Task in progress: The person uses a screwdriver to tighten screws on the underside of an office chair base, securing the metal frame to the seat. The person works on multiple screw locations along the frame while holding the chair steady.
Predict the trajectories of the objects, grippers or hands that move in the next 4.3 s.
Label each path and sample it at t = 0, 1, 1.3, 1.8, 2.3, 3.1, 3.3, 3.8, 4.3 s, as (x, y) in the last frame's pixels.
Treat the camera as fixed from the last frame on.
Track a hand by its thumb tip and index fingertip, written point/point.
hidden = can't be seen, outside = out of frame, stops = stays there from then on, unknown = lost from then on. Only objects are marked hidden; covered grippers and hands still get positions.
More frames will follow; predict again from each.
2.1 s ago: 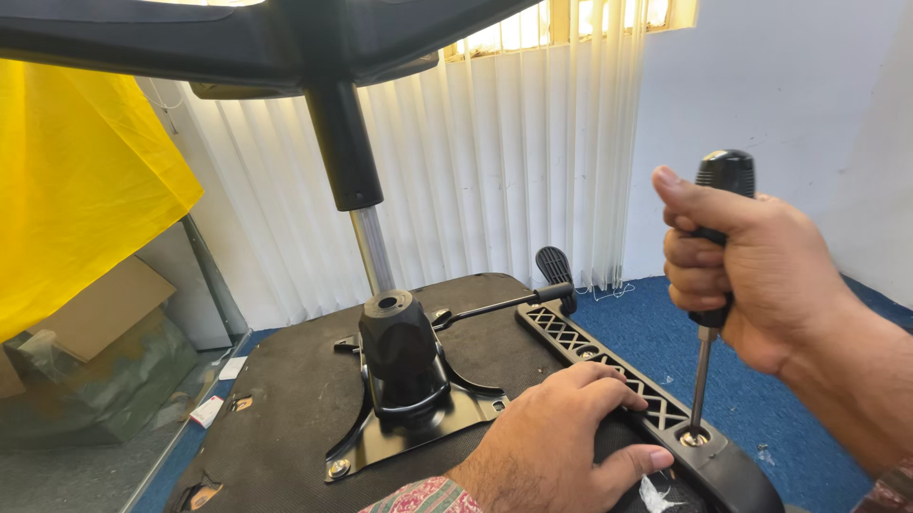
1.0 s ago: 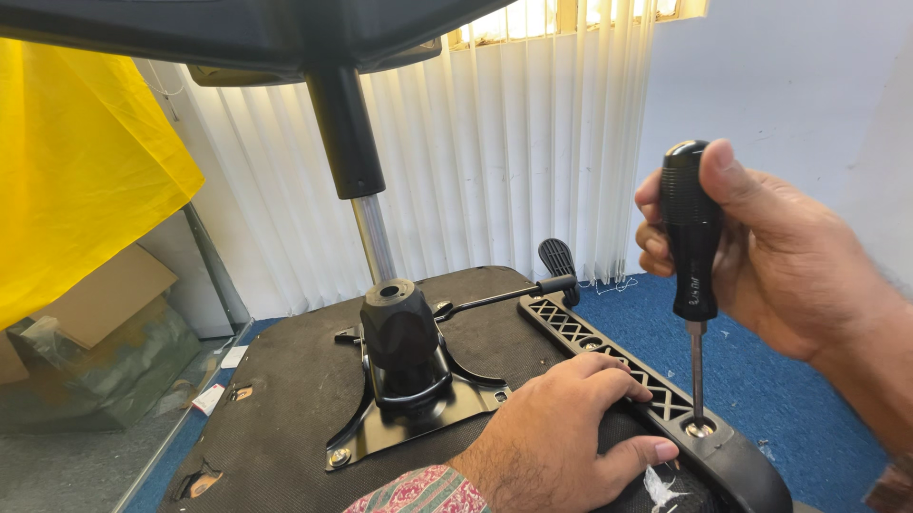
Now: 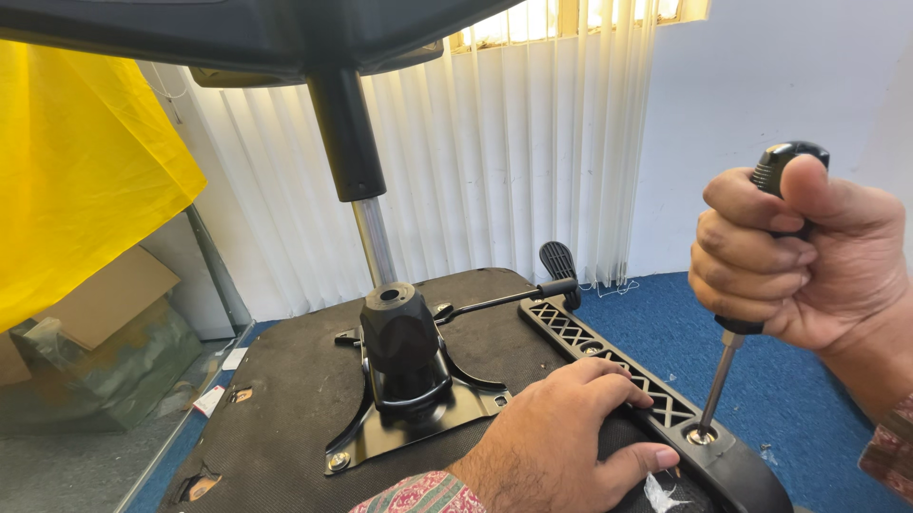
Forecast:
black-handled screwdriver: (752, 278) (715, 252) (689, 250) (643, 245) (622, 250) (617, 255) (642, 249) (688, 250) (714, 252)
left hand: (672, 466)/(634, 411) (688, 429)/(643, 386) (688, 403)/(640, 368) (710, 420)/(664, 377) (689, 417)/(656, 383) (691, 459)/(630, 391) (695, 473)/(634, 395) (711, 484)/(647, 405) (703, 487)/(655, 407)
right hand: (810, 157)/(806, 225) (701, 180)/(716, 225) (664, 181)/(668, 235) (618, 248)/(644, 297) (640, 253)/(620, 308) (628, 269)/(595, 230) (640, 242)/(604, 228) (645, 204)/(677, 251) (690, 206)/(729, 260)

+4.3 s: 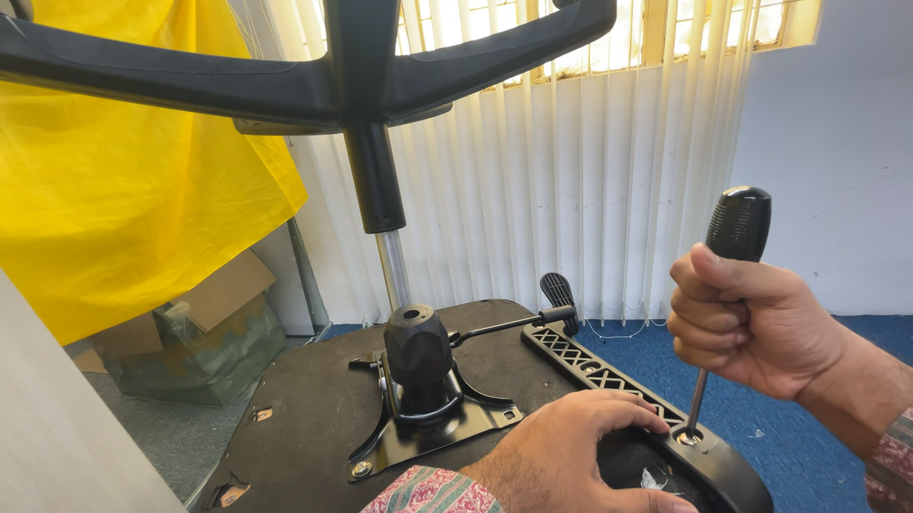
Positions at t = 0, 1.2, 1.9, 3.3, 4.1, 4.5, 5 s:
black-handled screwdriver: (725, 285) (709, 284) (666, 298) (741, 284) (688, 293) (712, 295) (717, 303)
left hand: (680, 512)/(657, 435) outside/(656, 436) outside/(662, 448) outside/(663, 452) outside/(666, 461) outside/(668, 454) outside/(665, 449)
right hand: (700, 239)/(742, 295) (787, 206)/(688, 295) (656, 267)/(630, 256) (801, 181)/(778, 256) (726, 185)/(658, 229) (669, 196)/(695, 240) (717, 202)/(723, 265)

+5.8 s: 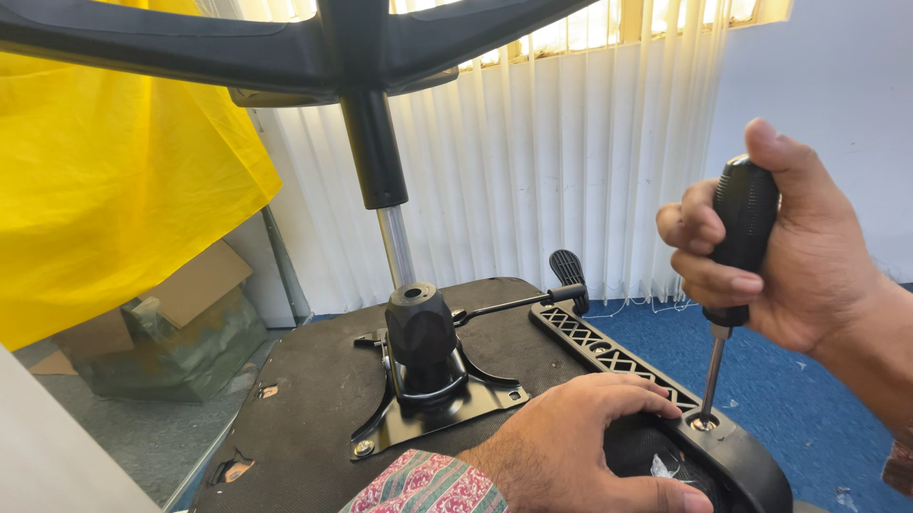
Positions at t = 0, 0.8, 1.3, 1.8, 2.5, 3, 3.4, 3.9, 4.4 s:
black-handled screwdriver: (735, 268) (702, 270) (713, 277) (713, 272) (708, 275) (715, 282) (723, 283) (686, 275) (700, 272)
left hand: (708, 511)/(669, 420) (689, 512)/(662, 426) outside/(660, 427) outside/(658, 432) outside/(660, 435) outside/(658, 436) outside/(659, 435) stops
right hand: (771, 126)/(726, 243) (722, 123)/(669, 195) (794, 122)/(737, 248) (734, 136)/(698, 196) (718, 135)/(684, 207) (722, 137)/(722, 225) (798, 117)/(752, 249) (712, 148)/(658, 230) (698, 144)/(663, 198)

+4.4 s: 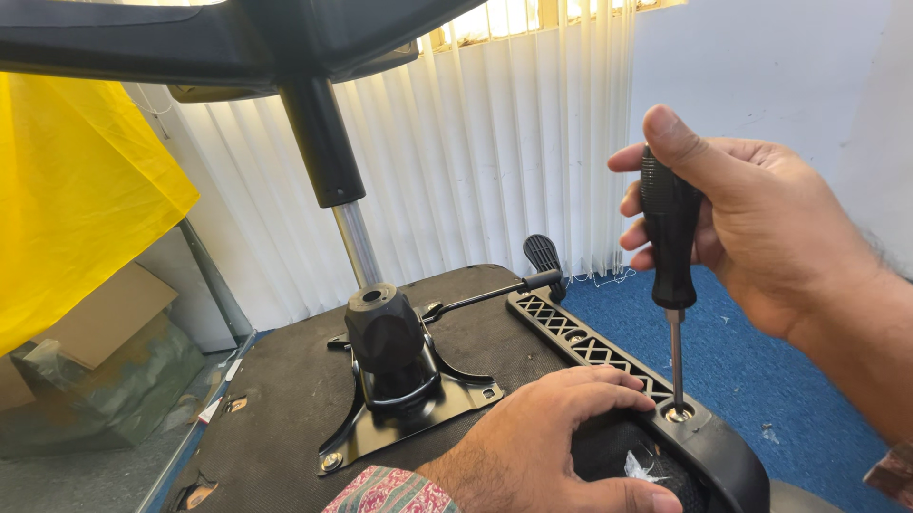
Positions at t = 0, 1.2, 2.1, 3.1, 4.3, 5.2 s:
black-handled screwdriver: (672, 249) (689, 252) (663, 254) (642, 261) (657, 270) (632, 273)
right hand: (663, 119)/(628, 177) (680, 113)/(704, 191) (650, 113)/(623, 181) (619, 137)/(597, 208) (638, 112)/(651, 233) (592, 132)/(560, 214)

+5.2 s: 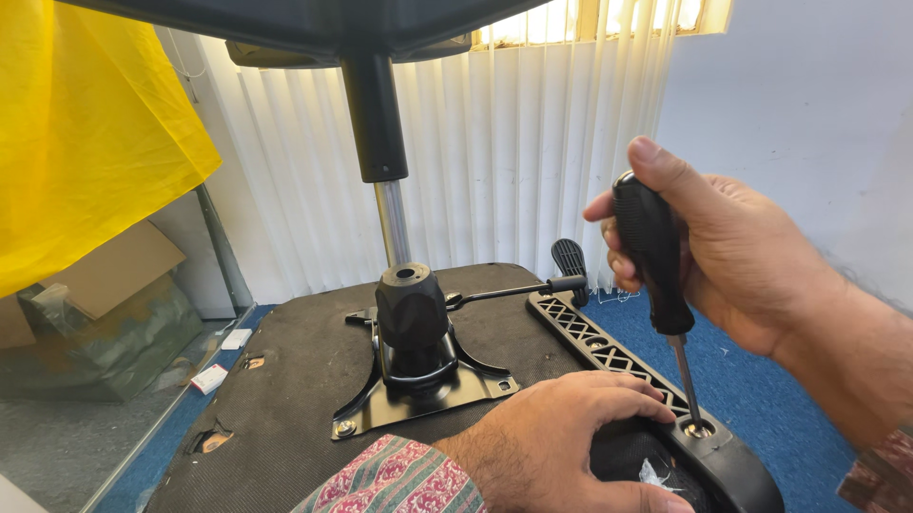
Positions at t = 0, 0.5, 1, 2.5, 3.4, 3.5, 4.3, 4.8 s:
black-handled screwdriver: (660, 278) (672, 270) (687, 293) (717, 265) (708, 263) stops
right hand: (640, 138)/(595, 215) (670, 142)/(637, 206) (686, 162)/(678, 277) (747, 106)/(733, 223) (718, 100)/(691, 196) (683, 140)/(688, 209) (736, 110)/(681, 198) (700, 124)/(686, 210)

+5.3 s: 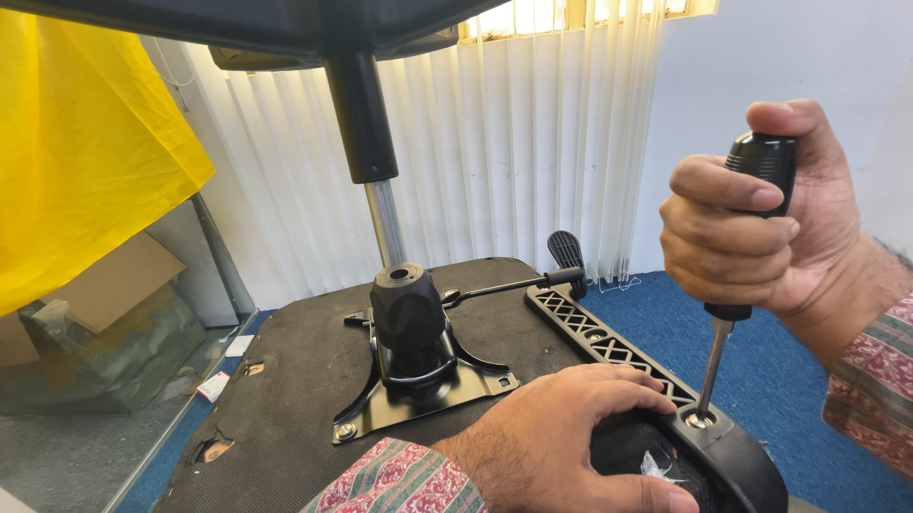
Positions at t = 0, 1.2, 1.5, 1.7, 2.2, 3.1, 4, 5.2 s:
black-handled screwdriver: (742, 254) (714, 262) (765, 260) (748, 255) (688, 255) (731, 250) (711, 253) (730, 248)
left hand: (694, 511)/(665, 422) (692, 505)/(661, 414) (677, 503)/(665, 419) (677, 503)/(665, 419) (699, 505)/(665, 416) (698, 509)/(665, 417) (683, 508)/(664, 421) (691, 507)/(663, 417)
right hand: (761, 100)/(779, 194) (709, 131)/(711, 216) (822, 110)/(822, 207) (784, 113)/(761, 180) (683, 129)/(649, 172) (734, 105)/(770, 180) (705, 98)/(704, 191) (726, 73)/(719, 160)

